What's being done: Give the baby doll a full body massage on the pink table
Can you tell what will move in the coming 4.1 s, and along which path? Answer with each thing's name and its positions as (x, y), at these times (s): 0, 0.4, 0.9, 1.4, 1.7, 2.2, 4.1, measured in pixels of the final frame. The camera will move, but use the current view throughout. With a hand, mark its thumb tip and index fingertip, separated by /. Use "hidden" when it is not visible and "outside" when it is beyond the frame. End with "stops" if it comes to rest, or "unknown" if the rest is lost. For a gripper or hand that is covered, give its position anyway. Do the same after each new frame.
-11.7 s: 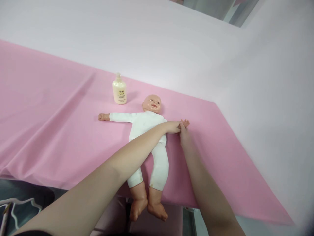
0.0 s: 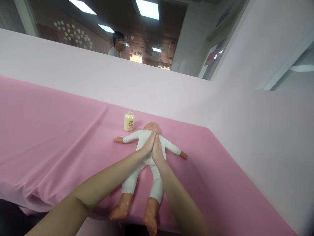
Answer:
left hand: (159, 136)/(160, 125) (151, 140)/(152, 133) (146, 144)/(144, 137) (148, 149)/(156, 142) (148, 146)/(153, 139) (134, 135)/(135, 134) unknown
right hand: (155, 134)/(154, 126) (151, 141)/(152, 135) (157, 147)/(163, 142) (152, 144)/(153, 137) (156, 141)/(157, 135) (169, 143)/(168, 140) (155, 139)/(154, 140)

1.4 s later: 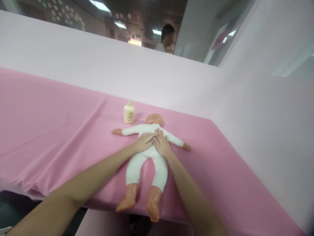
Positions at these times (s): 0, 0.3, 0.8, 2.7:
left hand: (150, 142)/(158, 135) (150, 138)/(154, 132) (135, 128)/(136, 126) unknown
right hand: (154, 137)/(154, 129) (158, 133)/(159, 127) (171, 135)/(170, 132) (156, 132)/(156, 133)

